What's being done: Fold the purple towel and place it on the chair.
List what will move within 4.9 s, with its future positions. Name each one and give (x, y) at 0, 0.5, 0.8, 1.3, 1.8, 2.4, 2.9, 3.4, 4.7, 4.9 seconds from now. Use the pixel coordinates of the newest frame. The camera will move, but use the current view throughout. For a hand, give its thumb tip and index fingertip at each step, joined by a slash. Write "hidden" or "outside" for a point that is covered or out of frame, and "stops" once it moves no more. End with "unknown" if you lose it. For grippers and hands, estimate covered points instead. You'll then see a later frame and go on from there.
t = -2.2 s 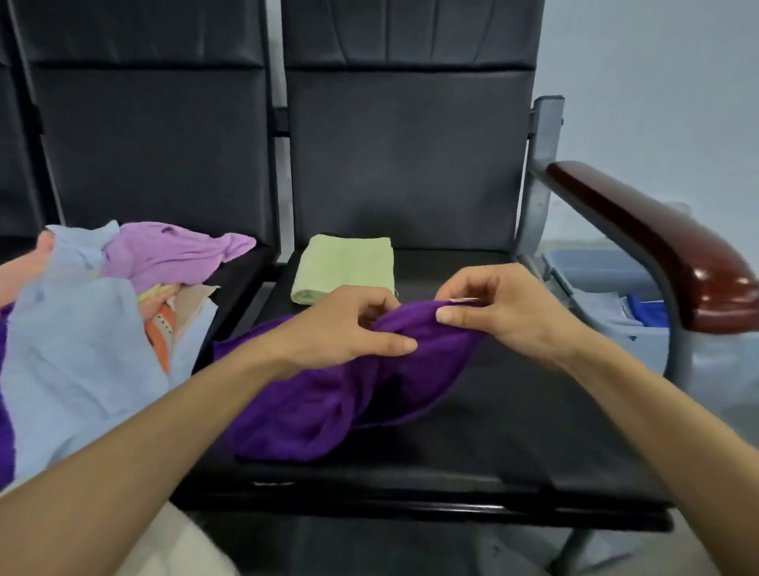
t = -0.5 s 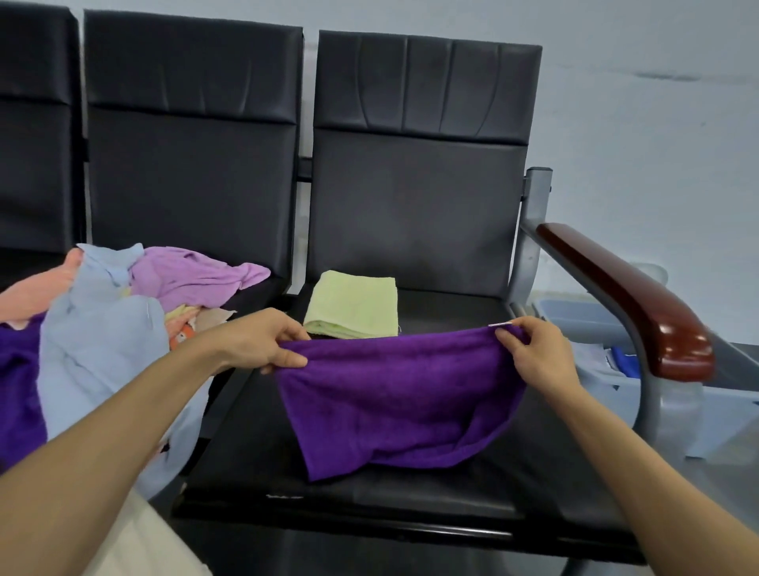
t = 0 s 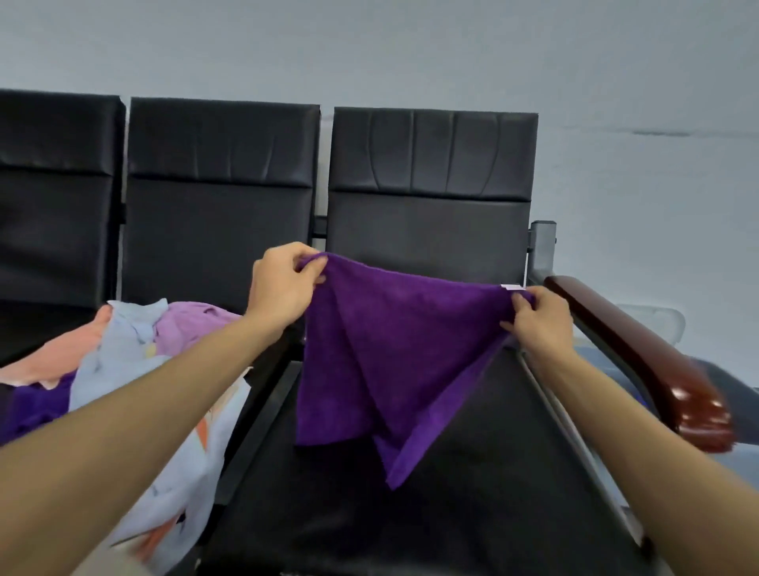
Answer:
dark purple towel: (391, 353) (401, 425) (411, 515) (407, 479) (406, 476) (408, 474) (460, 495) (450, 480) (416, 431) (403, 420)
left hand: (319, 260)/(327, 262) (296, 361)/(294, 369) (311, 460)/(313, 470) (325, 409)/(326, 415) (321, 453)/(293, 452) (337, 404)/(345, 412) (461, 443)/(474, 458) (405, 461)/(420, 464) (356, 385)/(367, 384) (376, 408)/(377, 394)
right hand: (513, 295)/(505, 295) (524, 382)/(514, 391) (520, 487)/(510, 495) (493, 437)/(486, 435) (471, 455)/(500, 446) (491, 476)/(488, 483) (498, 476)/(489, 478) (473, 448)/(480, 477) (442, 395)/(430, 389) (427, 384)/(414, 381)

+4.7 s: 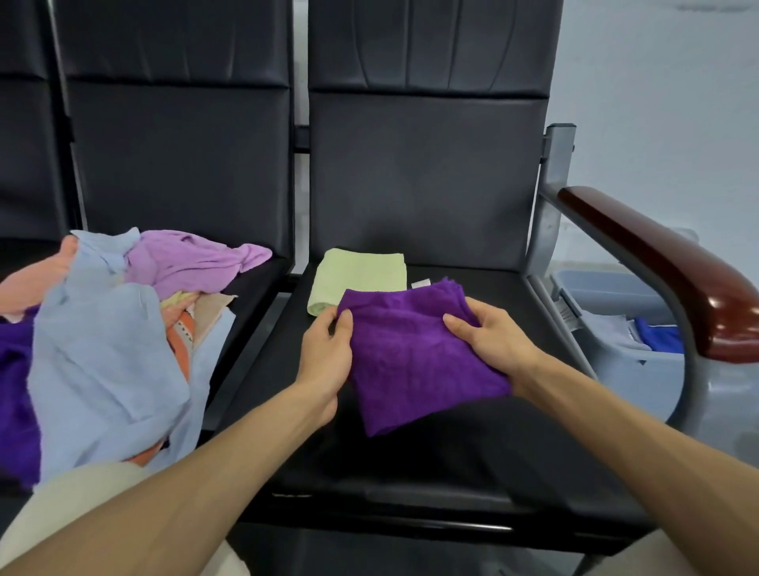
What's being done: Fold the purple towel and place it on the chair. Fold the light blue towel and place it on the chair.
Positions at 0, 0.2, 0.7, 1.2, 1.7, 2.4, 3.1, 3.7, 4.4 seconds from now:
dark purple towel: (415, 353) (401, 342) (367, 258) (364, 279) stops
light blue towel: (101, 362) (101, 362) (101, 362) (101, 362) (101, 362) (162, 371) (184, 349) (187, 358) (277, 317)
left hand: (347, 307)/(360, 306) (370, 331)/(372, 317) (335, 254)/(338, 234) (336, 285)/(330, 262) (181, 293)/(192, 275) (85, 345)/(84, 345) (79, 330)/(48, 330) (38, 327)/(55, 319) (189, 194)/(214, 227)
right hand: (444, 315)/(431, 309) (428, 305)/(413, 302) (400, 244)/(389, 239) (387, 285)/(397, 260) (269, 294)/(270, 277) (140, 334)/(146, 339) (175, 345)/(175, 356) (136, 305)/(140, 308) (282, 208)/(277, 210)

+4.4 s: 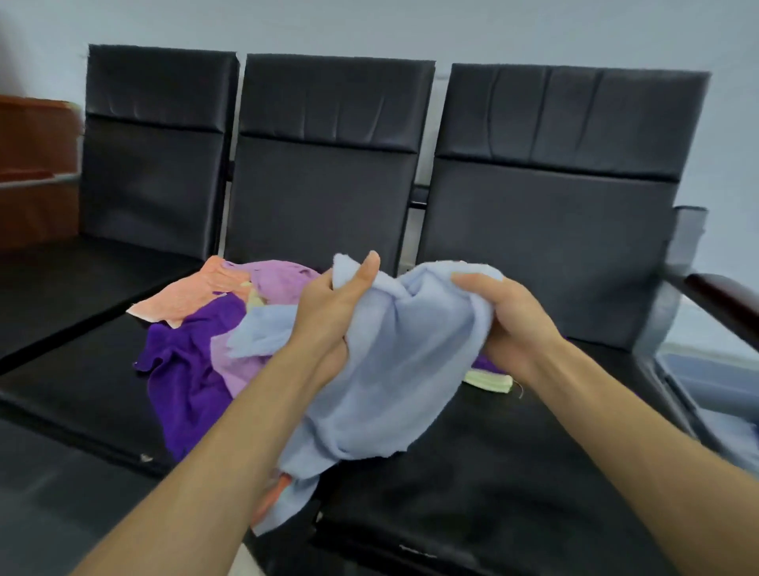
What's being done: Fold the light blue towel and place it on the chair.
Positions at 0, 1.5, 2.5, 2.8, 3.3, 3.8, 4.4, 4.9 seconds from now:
light blue towel: (391, 362) (510, 443) (639, 357) (659, 377) (661, 353) (664, 359) (648, 387) (606, 407)
left hand: (376, 257)/(379, 283) (426, 336)/(445, 328) (498, 71)/(506, 71) (486, 62)/(503, 57) (511, 89)/(500, 118) (491, 125)/(490, 122) (449, 180)/(441, 156) (454, 198)/(449, 191)
right hand: (451, 278)/(436, 275) (630, 425)/(611, 377) outside outside outside outside outside outside

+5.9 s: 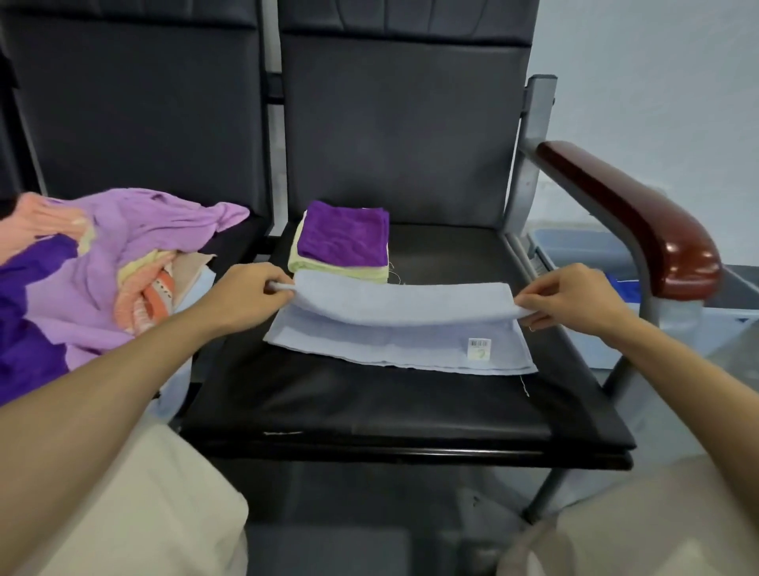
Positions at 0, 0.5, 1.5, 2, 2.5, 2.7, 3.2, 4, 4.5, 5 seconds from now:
light blue towel: (401, 323) (400, 324) (374, 343) (383, 338) (435, 342) (452, 345) (441, 342) (423, 296) (382, 278) (351, 217)
left hand: (289, 286)/(294, 286) (282, 307)/(289, 309) (270, 339)/(273, 329) (276, 298)/(279, 303) (395, 275)/(409, 279) (455, 292)/(461, 304) (412, 310)/(431, 309) (375, 285)/(369, 294) (347, 266)/(344, 252) (319, 212)/(319, 201)
right hand: (520, 300)/(519, 305) (510, 342)/(509, 347) (460, 350)/(469, 351) (474, 331)/(477, 334) (490, 328)/(473, 329) (490, 330)/(477, 332) (475, 285)/(461, 318) (441, 236)/(426, 246) (413, 265)/(405, 246) (378, 211)/(376, 197)

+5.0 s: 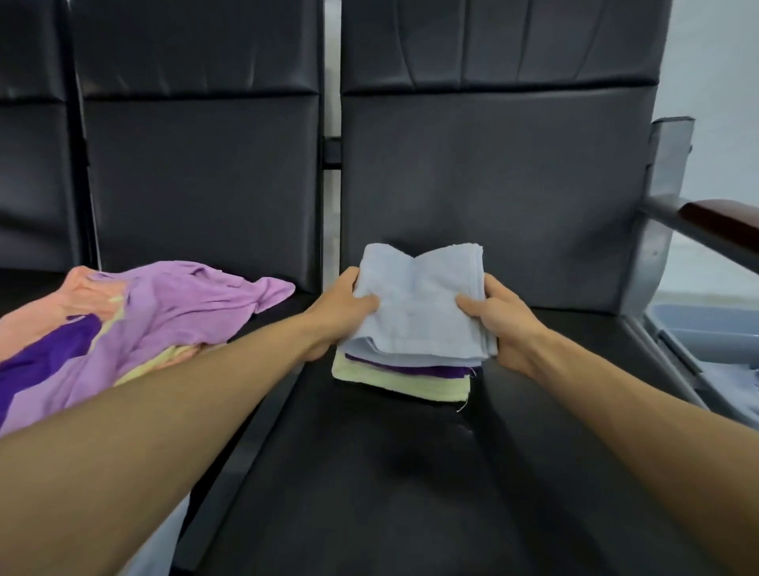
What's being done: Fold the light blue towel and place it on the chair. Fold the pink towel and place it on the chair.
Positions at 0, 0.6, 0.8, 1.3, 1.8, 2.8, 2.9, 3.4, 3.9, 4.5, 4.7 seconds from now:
light blue towel: (419, 306) (407, 322) stops
pink towel: (160, 315) (160, 315) (160, 315) (160, 315) (135, 368) (217, 420) (219, 423) (405, 470) (385, 499) (443, 492) (445, 475)
left hand: (376, 299)/(376, 284) (325, 352)/(324, 313) (222, 396)/(243, 368) (65, 431)/(63, 414) (43, 412)/(53, 435) (132, 366)/(146, 382) (167, 371)/(160, 378) (343, 452)/(365, 461) (402, 508)/(389, 547) (331, 473)/(328, 462) (298, 434)/(347, 375)
right hand: (456, 299)/(453, 279) (442, 349)/(433, 310) (358, 361)/(338, 349) (156, 433)/(144, 430) (143, 446)/(132, 442) (241, 370)/(220, 350) (246, 348)/(219, 346) (485, 454)/(515, 475) (432, 494)/(445, 466) (491, 452)/(473, 448) (534, 388)/(521, 382)

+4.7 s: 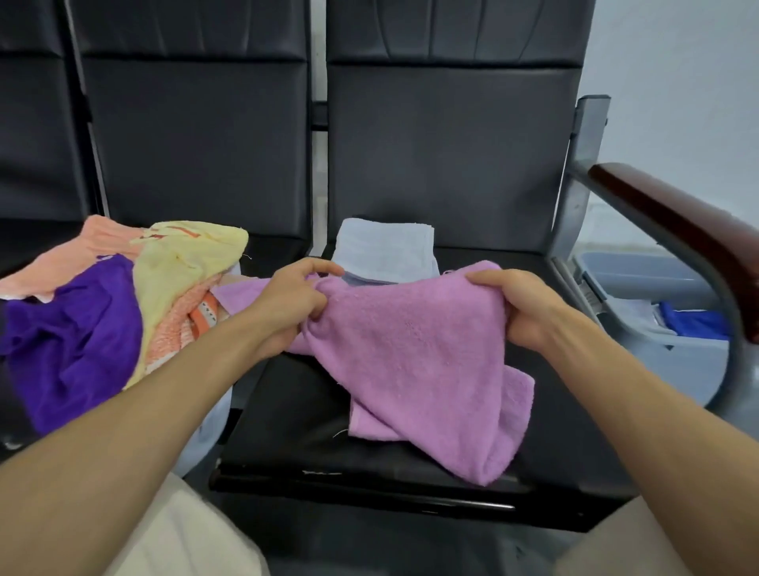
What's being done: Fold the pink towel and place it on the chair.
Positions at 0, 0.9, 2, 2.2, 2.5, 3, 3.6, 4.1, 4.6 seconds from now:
pink towel: (409, 356) (420, 295) (470, 256) (468, 209) (464, 224) (476, 279) (436, 294) (424, 349) (422, 351)
left hand: (313, 312)/(344, 277) (281, 155)/(298, 131) outside outside outside outside (316, 136)/(318, 133) (323, 320)/(329, 317) (317, 350)/(317, 347)
right hand: (462, 281)/(456, 281) (605, 201)/(568, 158) outside outside outside outside (631, 155)/(605, 155) (545, 325)/(542, 318) (538, 354)/(531, 354)

